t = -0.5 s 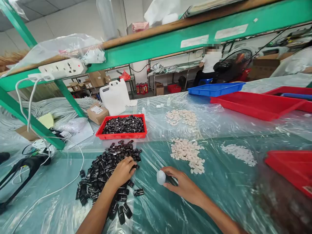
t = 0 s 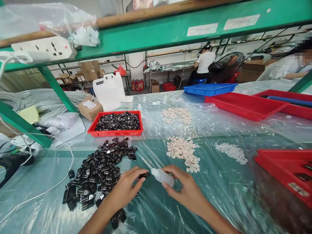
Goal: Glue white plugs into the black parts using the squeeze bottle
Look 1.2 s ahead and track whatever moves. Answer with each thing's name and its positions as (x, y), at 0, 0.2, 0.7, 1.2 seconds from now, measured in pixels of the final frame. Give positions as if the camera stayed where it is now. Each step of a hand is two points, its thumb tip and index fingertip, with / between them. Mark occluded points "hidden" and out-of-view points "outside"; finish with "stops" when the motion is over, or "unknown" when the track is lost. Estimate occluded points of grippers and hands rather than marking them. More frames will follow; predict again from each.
translucent squeeze bottle: (163, 177) (166, 179) (168, 180) (169, 181)
black plastic part: (144, 175) (144, 178) (147, 182) (144, 181)
left hand: (144, 178)/(147, 173) (145, 182)/(146, 178) stops

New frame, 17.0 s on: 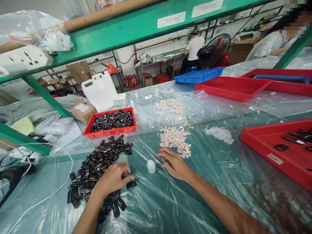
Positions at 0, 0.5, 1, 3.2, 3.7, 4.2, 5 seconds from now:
translucent squeeze bottle: (151, 166) (152, 169) (153, 171) hidden hidden hidden (159, 172)
black plastic part: (131, 185) (131, 179) (137, 170) (139, 176) (140, 176) (139, 176) (132, 179)
left hand: (133, 176)/(127, 174) (133, 178)/(135, 177) (135, 172)/(139, 167) (135, 175)/(140, 171) (136, 175)/(140, 172) (136, 176)/(139, 171) (140, 179)/(138, 178)
right hand: (163, 156)/(156, 157) (153, 173)/(149, 166) (154, 173)/(149, 167) unknown

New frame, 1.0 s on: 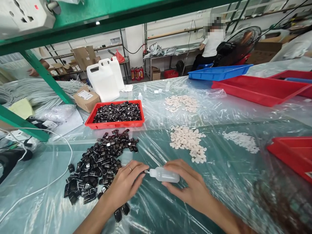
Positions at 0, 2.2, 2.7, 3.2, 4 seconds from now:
translucent squeeze bottle: (166, 175) hidden hidden hidden (180, 181)
black plastic part: (146, 172) (149, 180) (150, 180) (149, 180) (141, 183)
left hand: (144, 174)/(149, 168) (145, 179)/(151, 175) (146, 179)/(151, 175) (146, 180)/(150, 175) (151, 185)/(147, 182)

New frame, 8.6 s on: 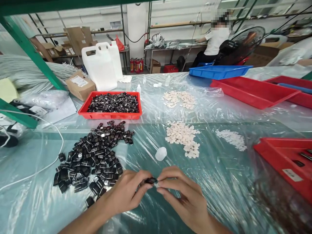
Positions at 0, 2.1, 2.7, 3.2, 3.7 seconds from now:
small white plug: hidden hidden (208, 132) (153, 177) (155, 180)
right hand: (160, 184)/(157, 189) (220, 128)/(218, 132) (205, 127)/(206, 133) (156, 181)/(153, 180) (156, 181)/(156, 182)

